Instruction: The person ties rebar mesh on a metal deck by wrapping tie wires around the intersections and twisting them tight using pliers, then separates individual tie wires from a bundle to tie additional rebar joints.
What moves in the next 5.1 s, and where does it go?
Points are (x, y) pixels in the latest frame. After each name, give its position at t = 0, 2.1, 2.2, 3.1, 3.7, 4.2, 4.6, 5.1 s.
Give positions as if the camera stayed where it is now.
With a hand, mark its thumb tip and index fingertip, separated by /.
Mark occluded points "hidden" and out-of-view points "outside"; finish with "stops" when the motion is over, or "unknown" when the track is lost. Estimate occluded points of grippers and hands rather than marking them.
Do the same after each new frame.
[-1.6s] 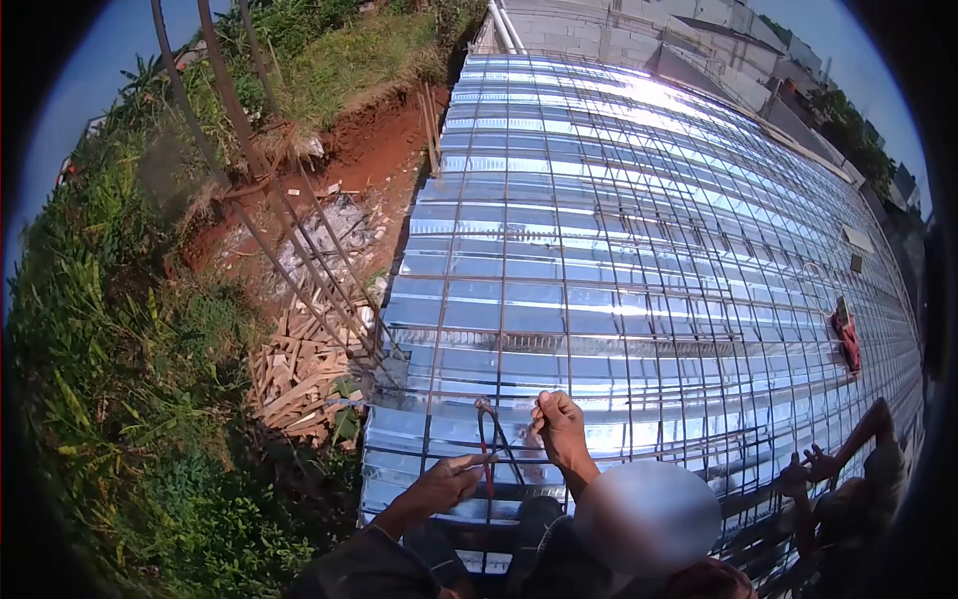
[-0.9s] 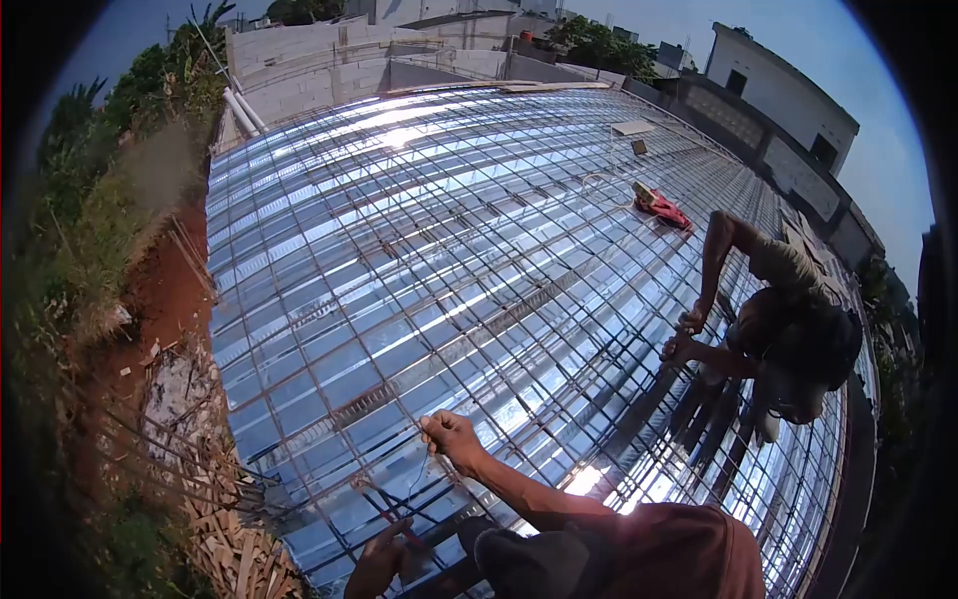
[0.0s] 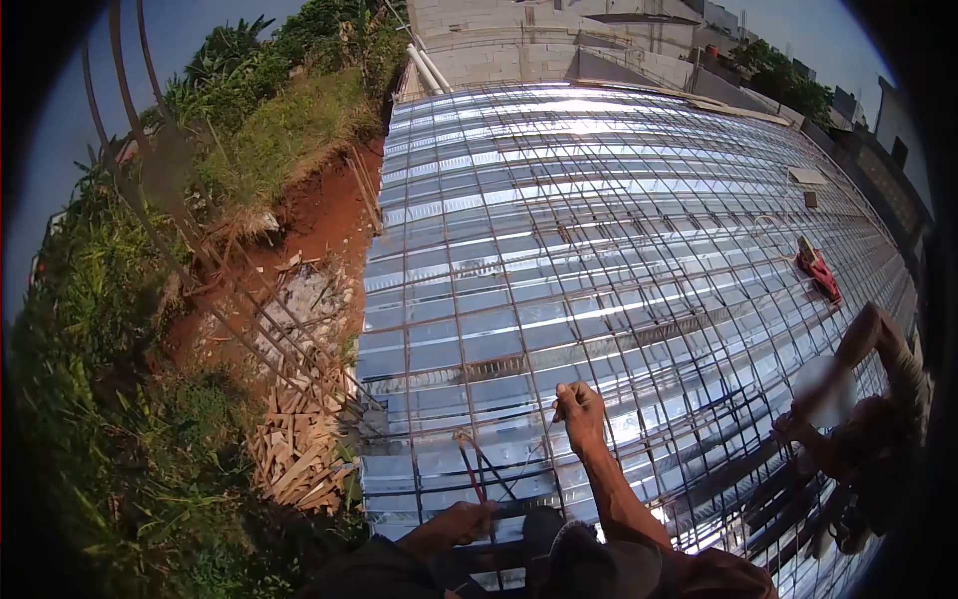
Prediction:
pliers with red and black handles: (479, 466) (479, 466) (479, 466) (479, 466) (479, 466) (479, 466) (479, 466) (480, 446)
thin tie wire: (527, 464) (519, 443) (519, 440) (524, 469) (507, 470) (440, 450) hidden hidden
left hand: (491, 501)/(485, 526) (472, 511)/(483, 518) (474, 517)/(485, 521) (450, 507)/(457, 517) (477, 516)/(492, 511) (437, 482)/(450, 478) (452, 500)/(467, 493) (420, 502)/(436, 498)
right hand: (561, 385)/(564, 403) (721, 349)/(733, 286) (686, 320)/(704, 255) (568, 453)/(569, 451) (551, 471)/(533, 470) (517, 466)/(522, 448) (484, 492)/(495, 462) (498, 452)/(498, 452)

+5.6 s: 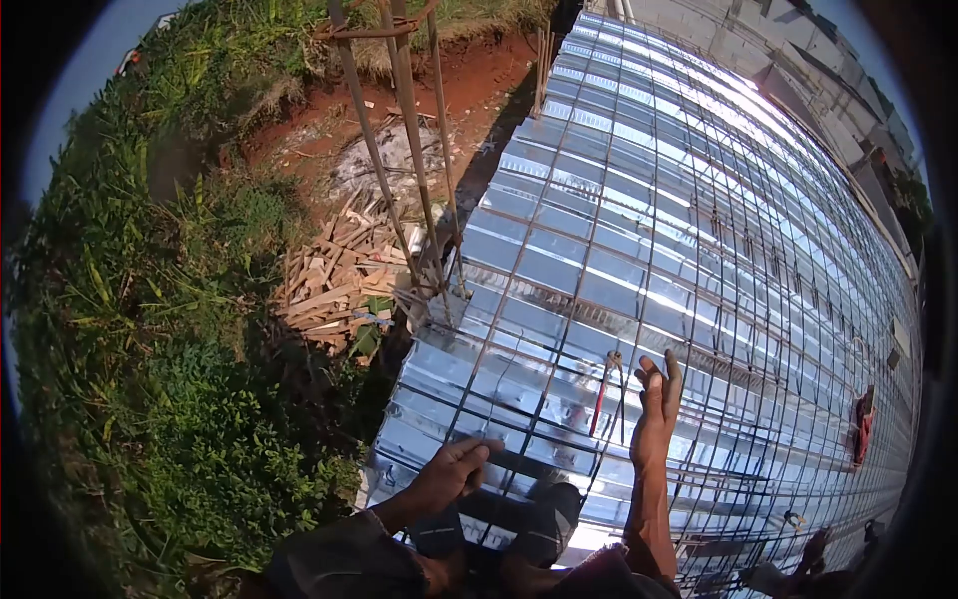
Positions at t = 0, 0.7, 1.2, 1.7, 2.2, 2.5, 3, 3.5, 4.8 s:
pliers with red and black handles: (609, 392) (609, 392) (609, 392) (609, 392) (611, 381) (609, 378) (628, 384) outside (738, 49)
left hand: (484, 450)/(499, 451) (486, 454)/(499, 453) (491, 455)/(503, 455) (486, 454)/(499, 454) (491, 462)/(504, 463) (485, 455)/(498, 455) (465, 443)/(471, 450) (412, 567)/(397, 575) (654, 31)/(663, 46)
right hand: (661, 383)/(669, 355) (821, 513)/(792, 487) (822, 534)/(803, 527) (798, 489)/(787, 411) (585, 422)/(611, 402) (599, 420)/(613, 401) (619, 421)/(647, 398) outside/(733, 598) (751, 44)/(750, 49)

